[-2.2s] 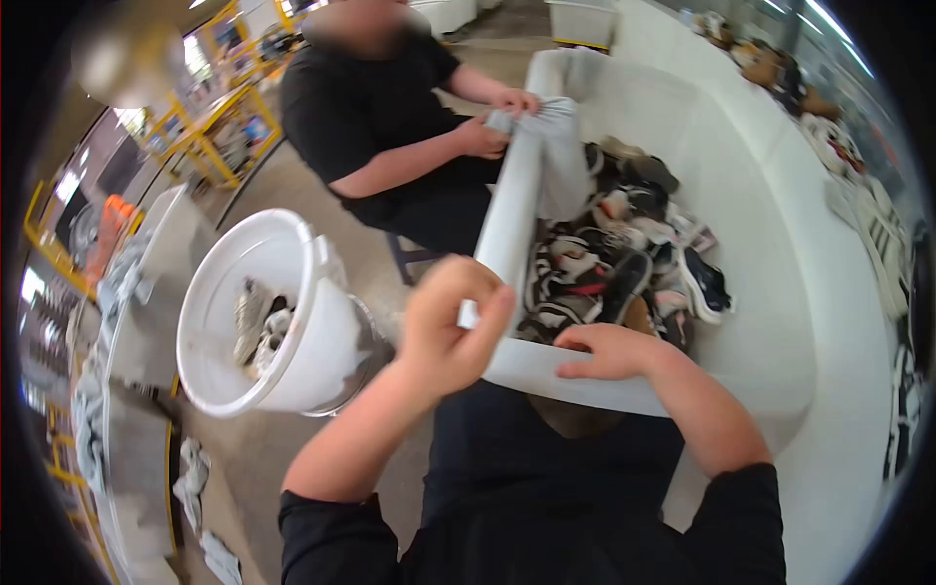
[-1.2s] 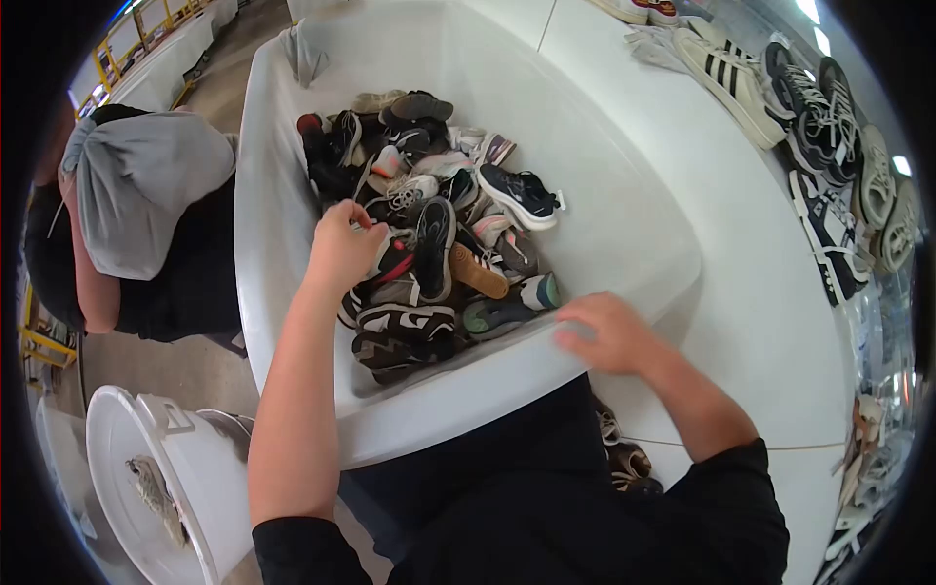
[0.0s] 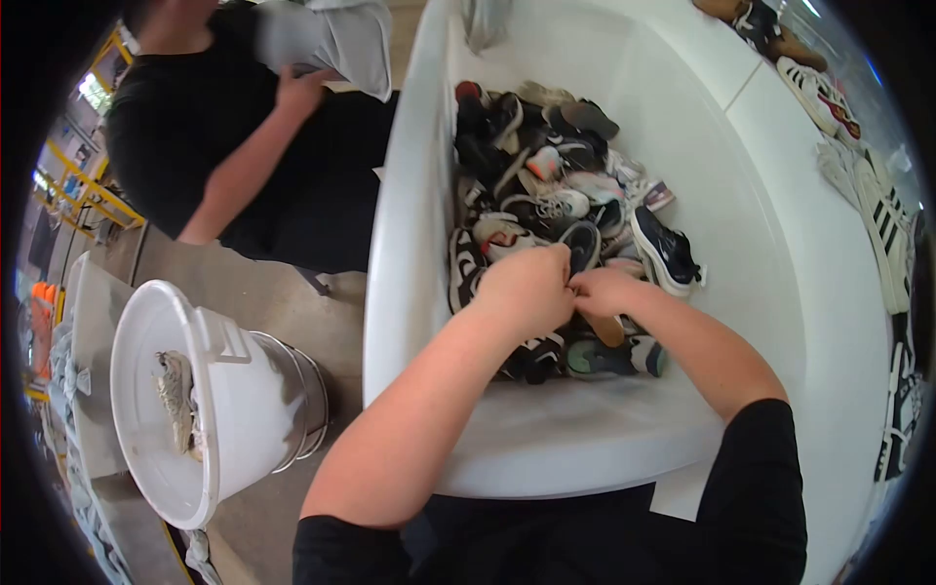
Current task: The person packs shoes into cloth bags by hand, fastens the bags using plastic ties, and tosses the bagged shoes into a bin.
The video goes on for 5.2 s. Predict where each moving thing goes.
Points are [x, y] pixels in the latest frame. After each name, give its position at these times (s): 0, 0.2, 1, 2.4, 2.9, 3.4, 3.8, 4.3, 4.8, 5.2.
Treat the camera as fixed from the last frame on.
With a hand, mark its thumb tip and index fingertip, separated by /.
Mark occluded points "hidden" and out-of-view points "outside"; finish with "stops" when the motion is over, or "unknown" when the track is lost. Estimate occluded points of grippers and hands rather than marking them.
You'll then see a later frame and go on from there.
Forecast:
left hand: [565, 293]/[552, 286] [563, 286]/[561, 275] [549, 299]/[547, 289] [554, 301]/[556, 292] [559, 303]/[563, 293] [564, 305]/[569, 295] [570, 304]/[567, 297] [570, 306]/[561, 289] [550, 294]/[538, 286] [554, 296]/[543, 286]
right hand: [576, 305]/[573, 287] [610, 252]/[614, 252] [637, 305]/[641, 288] [808, 207]/[782, 229] [687, 233]/[691, 235] [696, 247]/[676, 239] [668, 276]/[663, 262] [671, 267]/[667, 250] [666, 270]/[658, 250] [664, 273]/[658, 255]

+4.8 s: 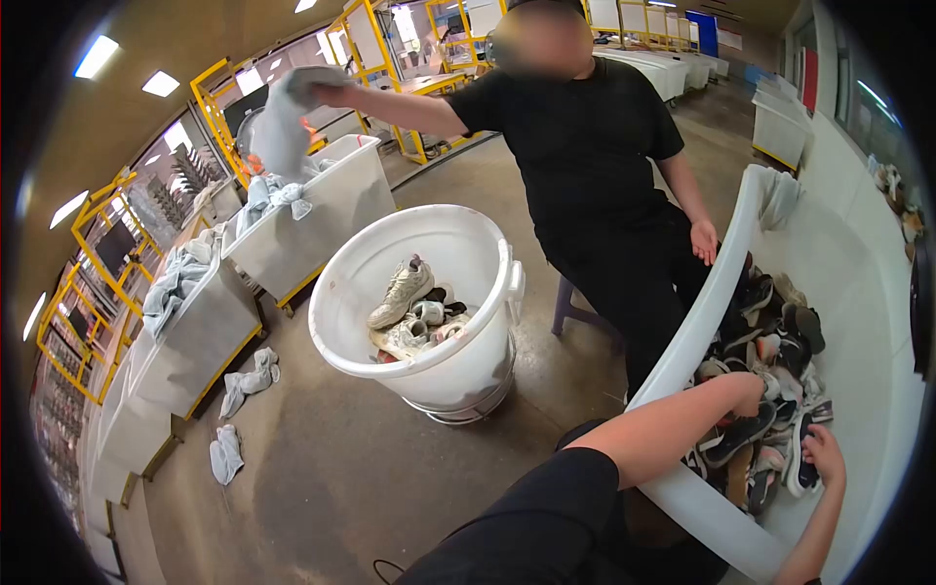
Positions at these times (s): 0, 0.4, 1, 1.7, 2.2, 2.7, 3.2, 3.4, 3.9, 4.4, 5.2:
left hand: [748, 414]/[743, 407] [750, 415]/[745, 408] [759, 414]/[756, 405] [750, 432]/[752, 411] [753, 429]/[753, 412] stops
right hand: [809, 440]/[810, 428] [807, 441]/[808, 431] [806, 444]/[808, 432] [802, 441]/[804, 429] [821, 431]/[842, 414] [831, 428]/[846, 417] [828, 425]/[842, 413] [827, 424]/[840, 413] [822, 428]/[830, 418] [815, 438]/[820, 424] [813, 437]/[818, 424]

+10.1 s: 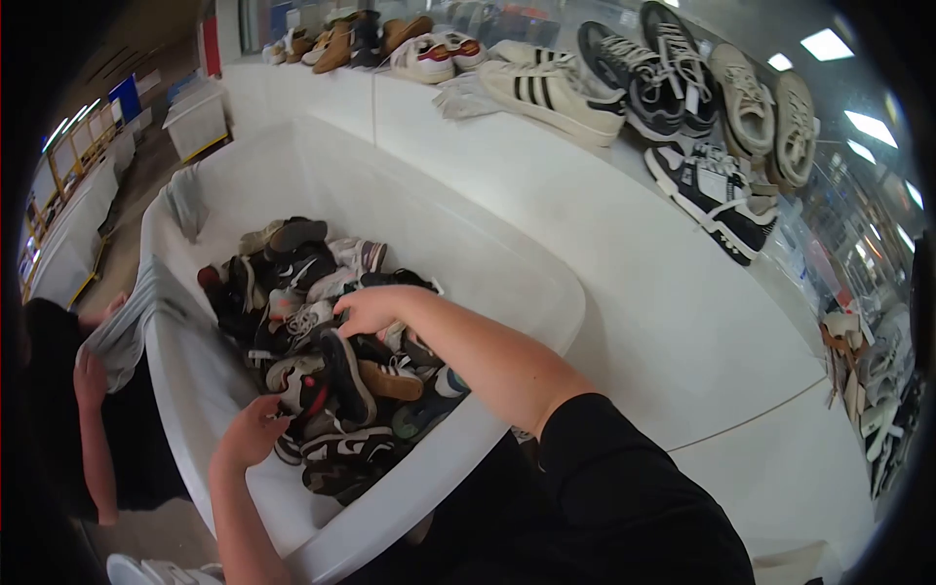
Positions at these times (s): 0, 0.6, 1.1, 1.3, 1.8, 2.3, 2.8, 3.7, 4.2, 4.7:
grey cloth bag: hidden hidden hidden hidden hidden hidden hidden [313, 448] [319, 394] [266, 393]
grey cloth bag: hidden hidden hidden hidden hidden hidden hidden [305, 433] [297, 367] [410, 358]
black sneaker with white swoosh: [348, 469] [348, 469] [348, 469] [330, 474] [373, 460] [330, 379] [308, 388] [249, 412] hidden hidden
left hand: [287, 419]/[277, 398] [254, 387]/[252, 375] [233, 364]/[236, 358] [208, 355]/[215, 355] [212, 359]/[220, 358] [217, 363]/[224, 362] [223, 368]/[228, 363] [219, 360]/[223, 360] [312, 408]/[305, 354] [237, 340]/[248, 320]
right hand: [342, 337]/[339, 310] [337, 339]/[334, 321] [345, 446]/[334, 434] [329, 485]/[322, 481] [318, 467]/[288, 450] [340, 353]/[341, 330] [341, 490]/[338, 490] [328, 417]/[323, 409] [325, 352]/[319, 330] [434, 292]/[433, 282]

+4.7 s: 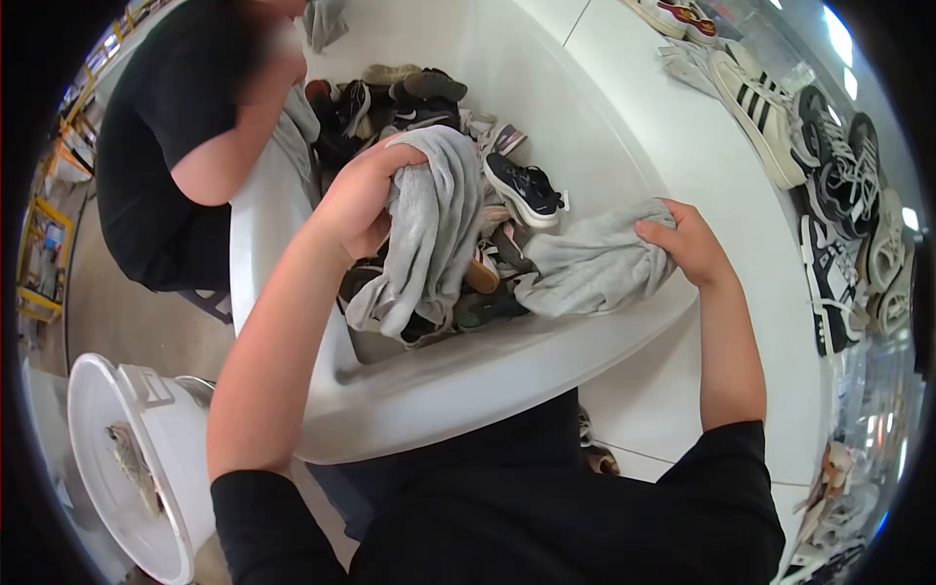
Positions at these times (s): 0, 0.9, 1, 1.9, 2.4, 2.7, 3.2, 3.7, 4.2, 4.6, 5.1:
grey cloth bag: [424, 227] [559, 331] [512, 269] [601, 414] [649, 464] [618, 477] [651, 458] [450, 377] [251, 290] [344, 390] [325, 348]
grey cloth bag: [600, 266] [658, 291] stops
left hand: [424, 153]/[444, 139] [582, 154]/[586, 162] [576, 106]/[573, 118] unknown
right hand: [639, 220]/[629, 208] [578, 381]/[591, 308] [492, 323]/[521, 251] [894, 224]/[865, 156] [836, 344]/[810, 211] [793, 285]/[788, 226] [871, 297]/[880, 247] [863, 125]/[859, 108] [792, 94]/[761, 74] [548, 373]/[556, 362] [529, 328]/[534, 325]

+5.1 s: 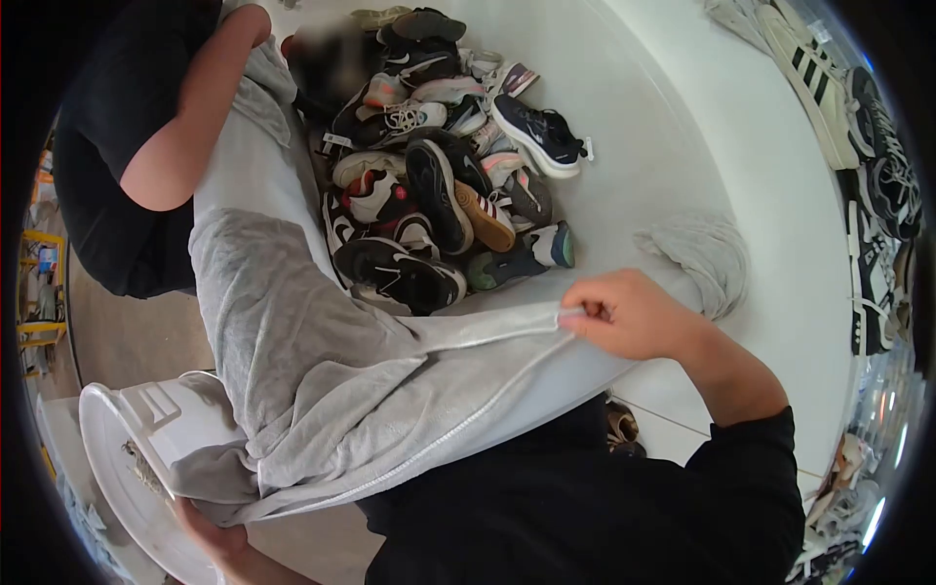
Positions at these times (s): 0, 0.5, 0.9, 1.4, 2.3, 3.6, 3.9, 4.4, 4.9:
grey cloth bag: [322, 373] [317, 369] [288, 320] [281, 322] [282, 334] [275, 327] [271, 322] [240, 423] [262, 506]
black sneaker with white swoosh: [399, 275] [399, 275] [399, 275] [399, 275] [549, 211] [508, 181] stops
white and blue sneaker with green sole: [505, 266] [505, 266] [505, 266] [505, 266] [505, 266] [489, 276] [477, 262] [402, 308] [381, 474]
white and blue sneaker with green sole: [551, 246] [551, 246] [551, 246] [551, 246] [551, 246] [551, 246] [538, 266] [527, 349] [538, 410]
left hand: [174, 485]/[189, 460] [181, 513]/[186, 489] [279, 444]/[279, 465] [279, 453]/[279, 456] [279, 462]/[262, 438] [282, 460]/[266, 446] [279, 455]/[275, 464] [314, 533]/[252, 437] [448, 565]/[421, 560]
right hand: [569, 331]/[574, 325] [578, 336]/[578, 326] [538, 173]/[536, 170] [481, 218]/[490, 209] [565, 165]/[549, 171] [496, 291]/[473, 252] [499, 279]/[479, 233] [464, 398]/[462, 219] [587, 483]/[612, 448]

